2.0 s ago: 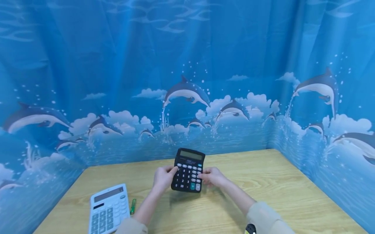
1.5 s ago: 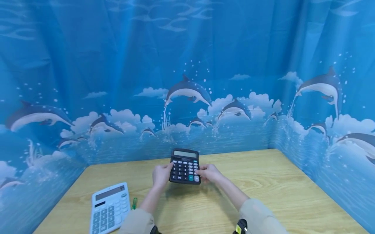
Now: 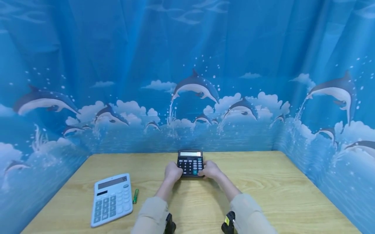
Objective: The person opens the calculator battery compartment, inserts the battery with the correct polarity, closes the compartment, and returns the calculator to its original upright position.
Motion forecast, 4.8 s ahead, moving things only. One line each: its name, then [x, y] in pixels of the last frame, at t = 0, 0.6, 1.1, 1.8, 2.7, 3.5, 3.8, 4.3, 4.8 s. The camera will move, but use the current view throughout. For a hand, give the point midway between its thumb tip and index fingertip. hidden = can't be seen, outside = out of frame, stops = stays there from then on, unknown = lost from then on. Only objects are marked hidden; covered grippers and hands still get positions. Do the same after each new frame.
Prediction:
left hand: [179, 172] [181, 172] [181, 173] [169, 169] [132, 164] [96, 183] [95, 188] [97, 191] [95, 194]
right hand: [200, 169] [201, 169] [199, 171] [177, 174] [146, 182] [127, 198] [128, 205] [128, 206] [120, 205]

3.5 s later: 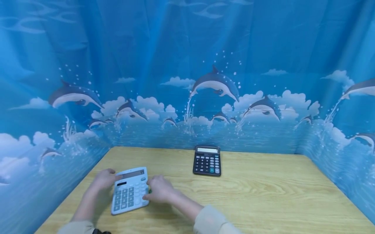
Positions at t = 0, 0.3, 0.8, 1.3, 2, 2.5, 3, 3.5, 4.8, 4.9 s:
light blue calculator: [130, 190] [130, 191] [130, 190] [128, 191] [124, 190] [129, 183] [140, 177] [153, 180] [191, 172] [194, 172]
left hand: [117, 174] [115, 178] [117, 182] [115, 184] [114, 177] [119, 168] [132, 160] [148, 161] [175, 175] [177, 174]
right hand: [144, 191] [145, 198] [144, 199] [138, 197] [133, 200] [143, 187] [161, 171] [168, 168] [208, 166] [210, 166]

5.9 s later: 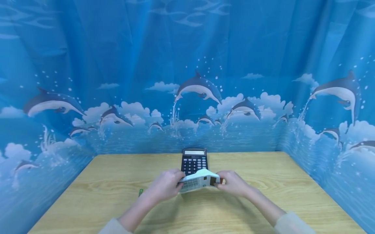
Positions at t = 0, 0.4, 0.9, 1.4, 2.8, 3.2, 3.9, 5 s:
light blue calculator: [198, 181] [201, 184] [200, 189] [198, 194] [197, 197] stops
light blue battery cover: hidden hidden [204, 186] [202, 190] [202, 193] stops
left hand: [184, 182] [186, 186] [184, 197] [180, 203] [187, 210] stops
right hand: [214, 185] [215, 188] [216, 194] [215, 202] [215, 204] [214, 202] [208, 194] [203, 193]

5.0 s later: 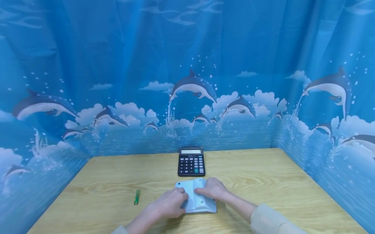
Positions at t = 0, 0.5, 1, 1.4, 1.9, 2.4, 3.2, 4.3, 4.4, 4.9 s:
light blue battery cover: [199, 194] [199, 194] [199, 194] [200, 193] [202, 193] [205, 189] [214, 183] [229, 172] [230, 174] hidden
right hand: [200, 192] [200, 192] [201, 192] [200, 190] [202, 190] [203, 189] [212, 182] [232, 174] [232, 174] [230, 177]

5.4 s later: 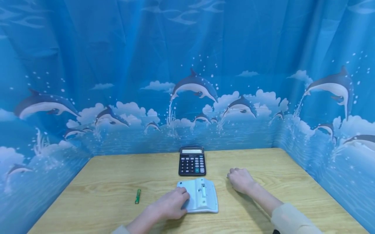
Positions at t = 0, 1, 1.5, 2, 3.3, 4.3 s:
right hand: [230, 179] [211, 189] [213, 202] [213, 213] [207, 205] [207, 206]

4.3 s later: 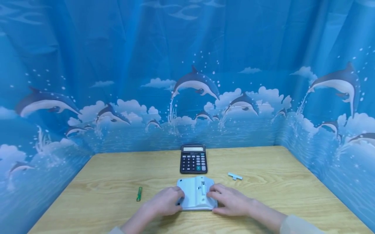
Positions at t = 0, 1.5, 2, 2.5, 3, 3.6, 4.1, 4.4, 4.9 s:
green battery: [139, 194] [140, 195] [138, 194] [143, 182] [153, 180] [173, 177] [184, 179] [189, 180] [198, 181]
left hand: [183, 205] [142, 190] [139, 191] [145, 184] [155, 177] [174, 174] [185, 175] [191, 175] [199, 176]

